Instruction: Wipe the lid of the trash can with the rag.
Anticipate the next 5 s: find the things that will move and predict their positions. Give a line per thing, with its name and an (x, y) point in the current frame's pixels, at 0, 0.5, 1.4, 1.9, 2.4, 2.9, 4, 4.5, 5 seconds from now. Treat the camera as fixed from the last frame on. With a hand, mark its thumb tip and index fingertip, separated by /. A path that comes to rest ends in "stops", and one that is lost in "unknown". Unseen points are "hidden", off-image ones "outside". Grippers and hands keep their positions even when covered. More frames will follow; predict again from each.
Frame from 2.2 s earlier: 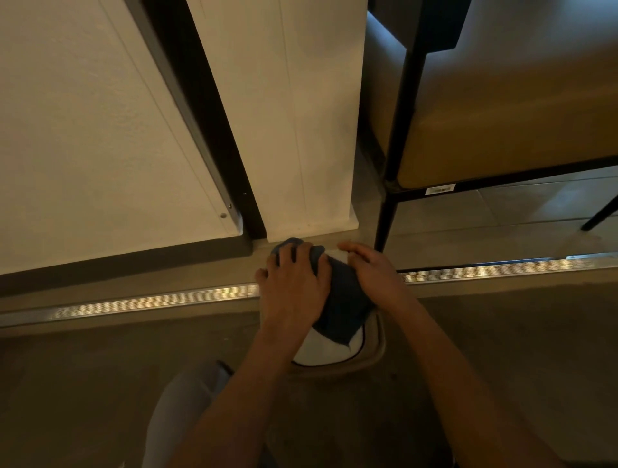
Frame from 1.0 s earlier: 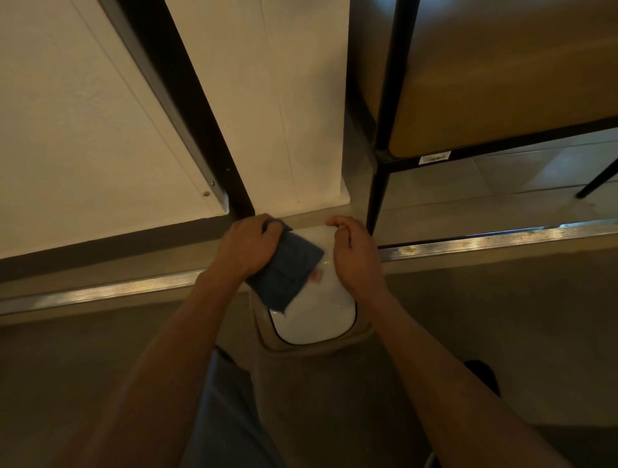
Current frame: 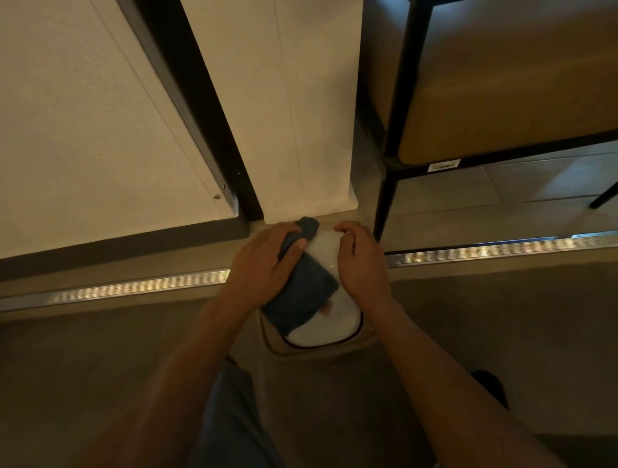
blue rag: (300, 283) (303, 271) (298, 296) (287, 286) (288, 290) (291, 309) (291, 270) (276, 269) (286, 279)
left hand: (299, 241)/(300, 232) (301, 220)/(299, 232) (280, 260)/(274, 243) (254, 248)/(253, 242) (296, 285)/(266, 258) (308, 338)/(284, 284) (269, 242)/(257, 229) (251, 241)/(255, 240) (268, 252)/(269, 239)
right hand: (348, 232)/(337, 227) (348, 233)/(337, 229) (339, 233)/(328, 230) (340, 238)/(333, 232) (344, 234)/(338, 230) (339, 238)/(331, 232) (337, 240)/(332, 234) (334, 238)/(329, 235) (332, 237)/(330, 235)

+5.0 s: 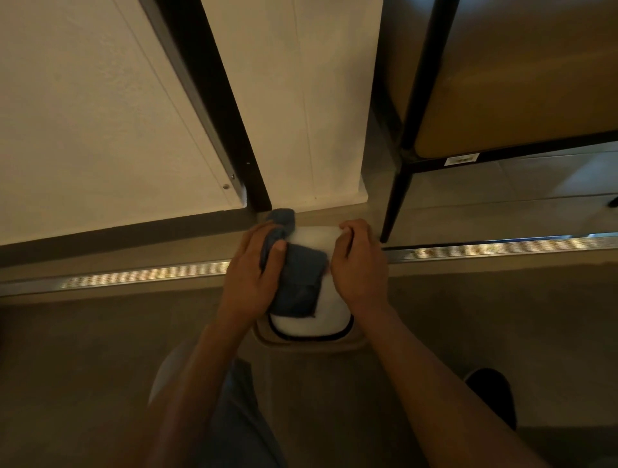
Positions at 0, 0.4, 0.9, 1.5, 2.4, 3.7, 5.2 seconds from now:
blue rag: (296, 272) (321, 252) (317, 254) (319, 248) (299, 277) (287, 309) (301, 249)
left hand: (279, 245)/(280, 231) (310, 225)/(304, 224) (310, 218)/(304, 223) (304, 213)/(296, 224) (287, 256)/(275, 231) (272, 295)/(250, 270) (293, 213)/(289, 227)

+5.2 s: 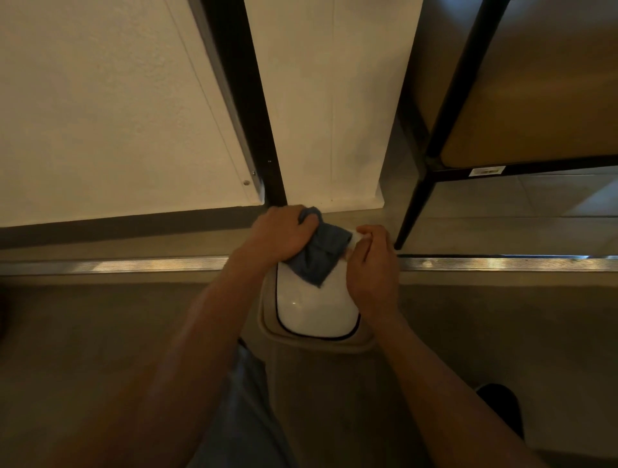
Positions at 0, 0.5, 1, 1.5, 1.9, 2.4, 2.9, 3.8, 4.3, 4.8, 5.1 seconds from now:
blue rag: (319, 249) (311, 252) (302, 299) (301, 305) (298, 297) (322, 270) (321, 251) (307, 264) (305, 270) (310, 276) (301, 249)
left hand: (314, 212)/(308, 226) (303, 216)/(301, 222) (283, 274)/(270, 255) (279, 284)/(264, 265) (272, 262)/(268, 252) (317, 240)/(304, 218) (318, 206)/(309, 228) (301, 222)/(301, 218) (300, 239)/(308, 221) (300, 251)/(306, 225) (292, 209)/(301, 217)

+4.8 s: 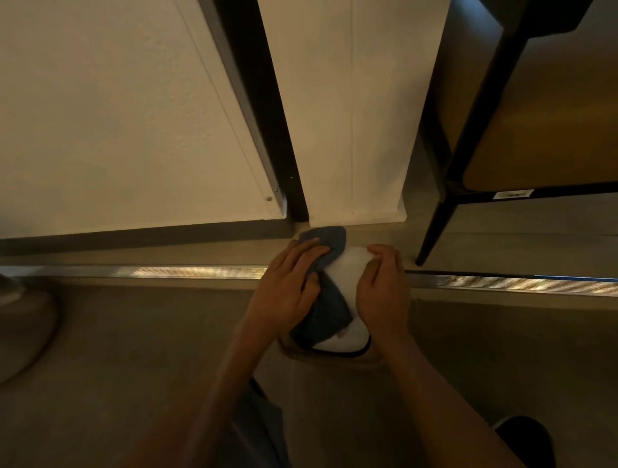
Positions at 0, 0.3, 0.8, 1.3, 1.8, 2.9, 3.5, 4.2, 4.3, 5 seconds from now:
blue rag: (324, 297) (318, 268) (314, 316) (322, 296) (323, 285) (296, 345) (276, 328) (328, 373) (334, 378) (352, 386)
left hand: (316, 272)/(322, 246) (310, 228)/(318, 237) (292, 291)/(290, 272) (305, 271)/(295, 249) (300, 255)/(294, 245) (277, 320)/(280, 311) (278, 294)/(269, 284) (300, 366)/(281, 366) (307, 367)/(287, 367) (341, 370)/(328, 368)

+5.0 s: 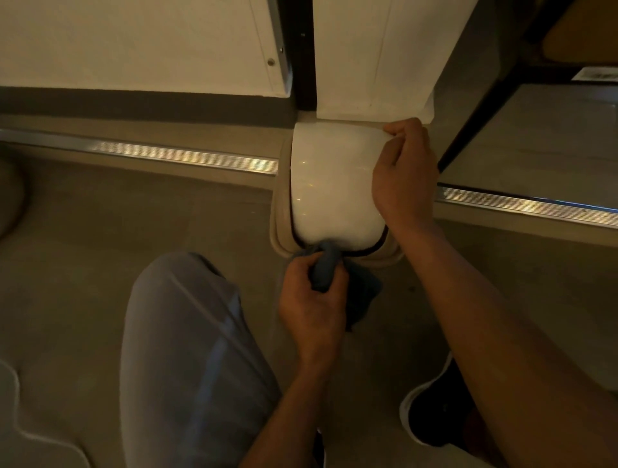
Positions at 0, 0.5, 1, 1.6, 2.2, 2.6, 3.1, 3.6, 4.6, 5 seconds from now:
blue rag: (347, 283) (351, 284) (368, 289) (324, 269) (393, 247) (445, 244) (448, 242) (400, 241) (410, 213) (413, 202)
left hand: (337, 265)/(323, 262) (348, 267)/(334, 256) (370, 278)/(358, 263) (336, 276)/(326, 260) (412, 258)/(393, 225) (471, 269)/(451, 212) (335, 121)/(332, 113) (335, 129)/(338, 122) (330, 125)/(337, 124) (330, 126)/(338, 123)
right hand: (401, 138)/(389, 133) (402, 139)/(391, 134) (401, 139)/(390, 134) (400, 141)/(388, 135) (460, 135)/(431, 148) (458, 224)/(442, 211) (453, 231)/(467, 207) (411, 222)/(416, 199) (414, 188)/(407, 163) (410, 164)/(398, 145)

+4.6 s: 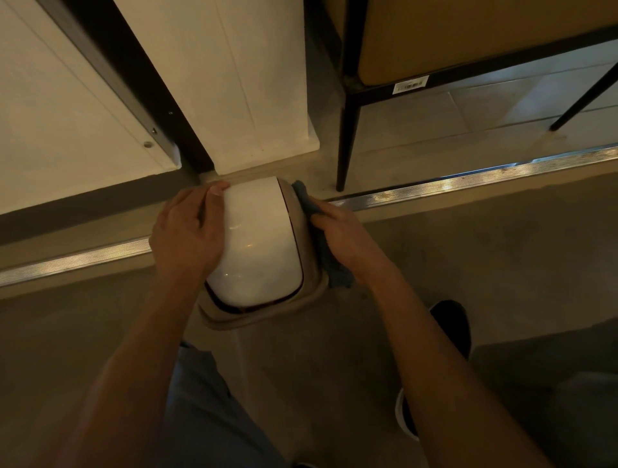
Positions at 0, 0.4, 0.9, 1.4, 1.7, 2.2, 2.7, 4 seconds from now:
blue rag: (320, 237) (320, 226) (323, 245) (325, 251) (324, 274) (320, 237) (310, 195) (299, 188)
right hand: (313, 215)/(300, 195) (302, 195)/(288, 182) (309, 210)/(298, 192) (313, 218)/(301, 197) (317, 242)/(310, 215) (308, 206)/(294, 192) (277, 174)/(258, 179) (277, 168)/(254, 170)

